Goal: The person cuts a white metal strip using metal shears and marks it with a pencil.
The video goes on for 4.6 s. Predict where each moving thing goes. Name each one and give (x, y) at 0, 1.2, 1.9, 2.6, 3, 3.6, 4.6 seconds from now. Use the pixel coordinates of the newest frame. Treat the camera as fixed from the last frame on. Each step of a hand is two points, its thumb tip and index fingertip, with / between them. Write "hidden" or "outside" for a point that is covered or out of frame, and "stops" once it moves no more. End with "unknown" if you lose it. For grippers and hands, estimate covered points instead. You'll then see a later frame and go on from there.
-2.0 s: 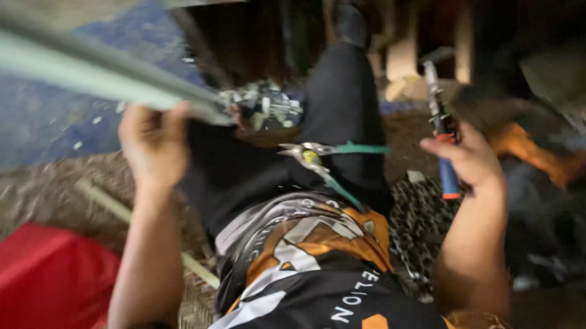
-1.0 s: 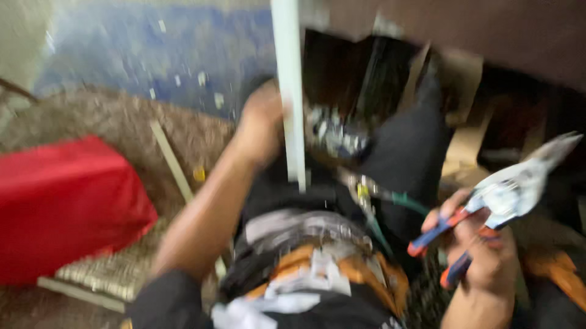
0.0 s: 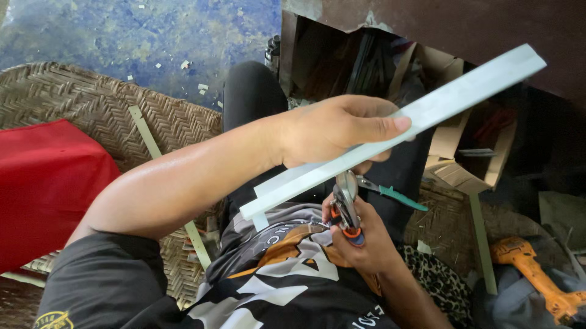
white metal strip: (396, 131) (392, 142) (387, 126) (391, 129) (387, 123) (380, 101) (380, 112)
metal shears with blue and orange handles: (347, 207) (346, 212) (337, 209) (337, 210) (336, 211) (336, 197) (342, 202)
left hand: (411, 120)/(411, 147) (403, 141)/(401, 157) (391, 130)/(389, 141) (400, 126)/(399, 144) (392, 123)/(392, 139) (370, 122)/(365, 89) (385, 133)/(384, 110)

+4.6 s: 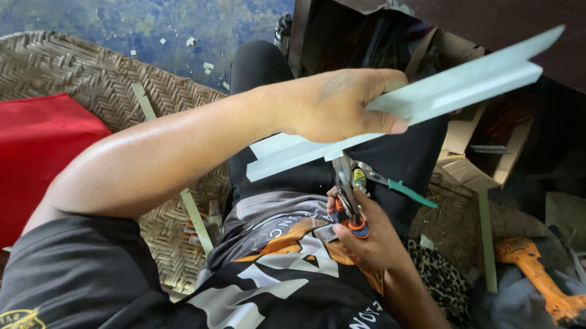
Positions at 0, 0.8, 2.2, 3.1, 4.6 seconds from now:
white metal strip: (399, 108) (390, 106) (391, 105) (390, 92) (396, 57)
metal shears with blue and orange handles: (349, 199) (350, 200) (346, 192) (343, 191) (349, 183)
left hand: (404, 130)/(403, 107) (397, 122)/(388, 108) (393, 128)/(393, 100) (395, 112)/(391, 90) (398, 63)/(426, 24)
right hand: (340, 228)/(332, 197) (339, 231)/(331, 200) (332, 212)/(334, 208) (334, 221)/(331, 186) (339, 218)/(333, 178)

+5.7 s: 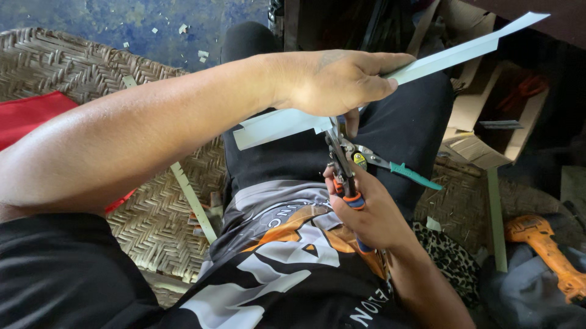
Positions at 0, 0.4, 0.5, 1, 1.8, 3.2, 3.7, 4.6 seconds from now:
white metal strip: (389, 80) (390, 78) (389, 74) (341, 33) (293, 62) (291, 83) (277, 77) (277, 82)
metal shears with blue and orange handles: (342, 170) (340, 167) (340, 166) (365, 169) (355, 162) (353, 162) (346, 165) (353, 159)
left hand: (389, 86)/(409, 54) (389, 84)/(409, 49) (387, 83)/(407, 50) outside/(353, 26) (319, 67)/(295, 39) (314, 89)/(292, 60) (303, 78)/(284, 60) (299, 85)/(285, 66)
right hand: (335, 202)/(327, 177) (332, 196)/(326, 177) (330, 190)/(328, 179) (350, 205)/(346, 173) (332, 200)/(337, 161) (329, 188)/(331, 172) (325, 202)/(330, 165) (328, 184)/(332, 181)

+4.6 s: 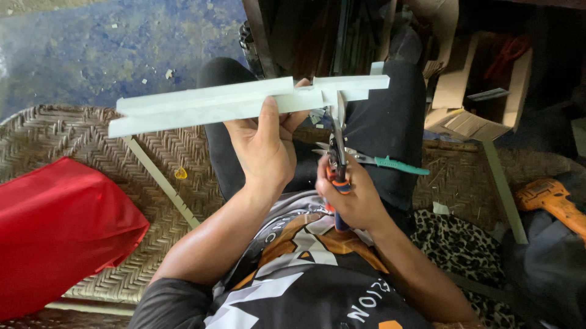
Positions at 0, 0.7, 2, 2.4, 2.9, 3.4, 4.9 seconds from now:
white metal strip: (247, 101) (271, 95) (284, 133) (315, 71) (295, 73) (271, 85) (208, 80)
metal shears with blue and orange handles: (339, 155) (340, 154) (363, 149) (370, 134) (367, 137) (349, 157) (345, 157)
left hand: (268, 99)/(252, 84) (303, 145)/(291, 139) (296, 126)/(313, 101) (289, 116)/(279, 120) (286, 62)/(305, 63) (275, 84)/(272, 79) (282, 102)/(275, 93)
right hand: (319, 184)/(324, 180) (326, 182)/(324, 160) (364, 167)/(366, 132) (360, 152)/(368, 119) (353, 156)/(359, 125) (342, 191)/(335, 141) (334, 185)/(335, 177)

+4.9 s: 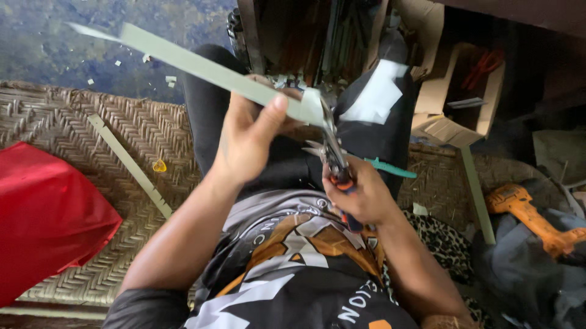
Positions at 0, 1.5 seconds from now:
white metal strip: (203, 69) (264, 42)
metal shears with blue and orange handles: (336, 160) (319, 179)
left hand: (281, 100)/(273, 89) (251, 1)/(271, 22)
right hand: (324, 187)/(325, 180) (314, 214)/(303, 173)

